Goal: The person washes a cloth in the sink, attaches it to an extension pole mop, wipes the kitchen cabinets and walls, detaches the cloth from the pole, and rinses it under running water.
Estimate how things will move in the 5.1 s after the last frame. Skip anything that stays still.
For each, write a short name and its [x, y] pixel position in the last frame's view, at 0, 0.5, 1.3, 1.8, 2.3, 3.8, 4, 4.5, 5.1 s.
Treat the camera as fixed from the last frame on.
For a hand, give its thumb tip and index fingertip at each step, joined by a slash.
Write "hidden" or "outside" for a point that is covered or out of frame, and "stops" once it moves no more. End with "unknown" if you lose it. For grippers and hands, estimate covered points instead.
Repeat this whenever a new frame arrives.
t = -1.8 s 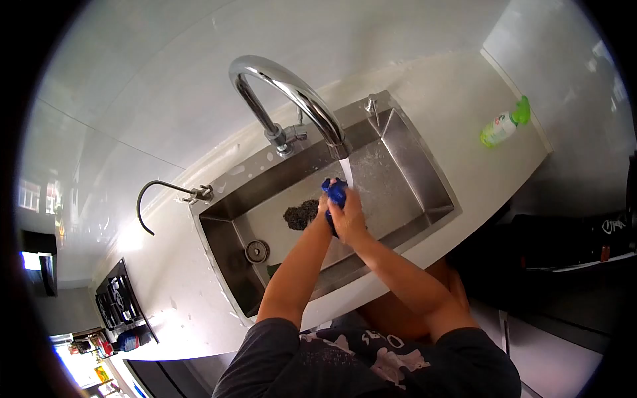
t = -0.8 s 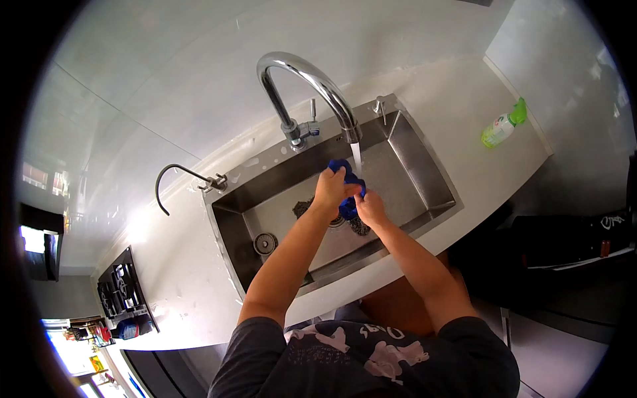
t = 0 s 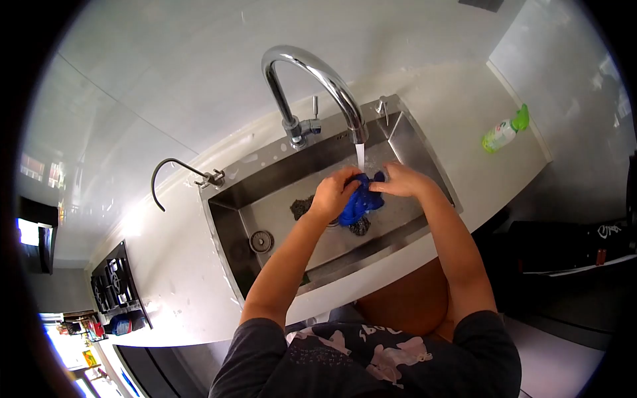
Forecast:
blue cloth: [360, 200] [360, 184] [357, 195] [362, 191] [358, 203] [356, 187] [352, 187] [359, 194] [359, 196]
left hand: [357, 183]/[356, 174] [341, 174]/[363, 179] [351, 179]/[358, 188] [354, 174]/[354, 171] [352, 184]/[355, 186] [342, 160]/[365, 165] [348, 171]/[365, 170] [354, 182]/[362, 184] [356, 182]/[360, 180]
right hand: [370, 189]/[377, 175] [369, 170]/[367, 169] [356, 177]/[371, 172] [359, 174]/[361, 173] [353, 191]/[359, 177] [349, 195]/[355, 184] [350, 172]/[361, 168] [360, 171]/[371, 168] [372, 199]/[376, 171]

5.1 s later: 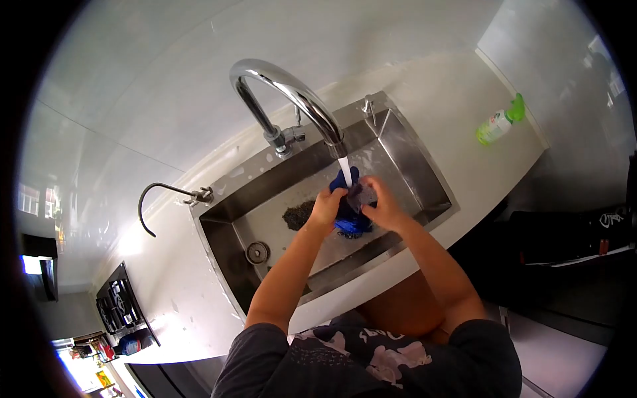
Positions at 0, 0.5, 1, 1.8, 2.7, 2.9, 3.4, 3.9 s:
blue cloth: [348, 205] [351, 183] [344, 188] [348, 201] [346, 206] [342, 200] [348, 192] [363, 184]
left hand: [345, 191]/[349, 189] [322, 172]/[316, 169] [347, 172]/[359, 171] [333, 187]/[353, 189] [336, 187]/[334, 190] [330, 174]/[320, 187] [327, 151]/[315, 154] [352, 195]/[342, 174]
right hand: [363, 208]/[364, 177] [361, 177]/[356, 168] [320, 211]/[333, 205] [346, 197]/[346, 187] [361, 182]/[360, 180] [363, 188]/[362, 180] [360, 191]/[362, 189] [386, 167]/[371, 167]

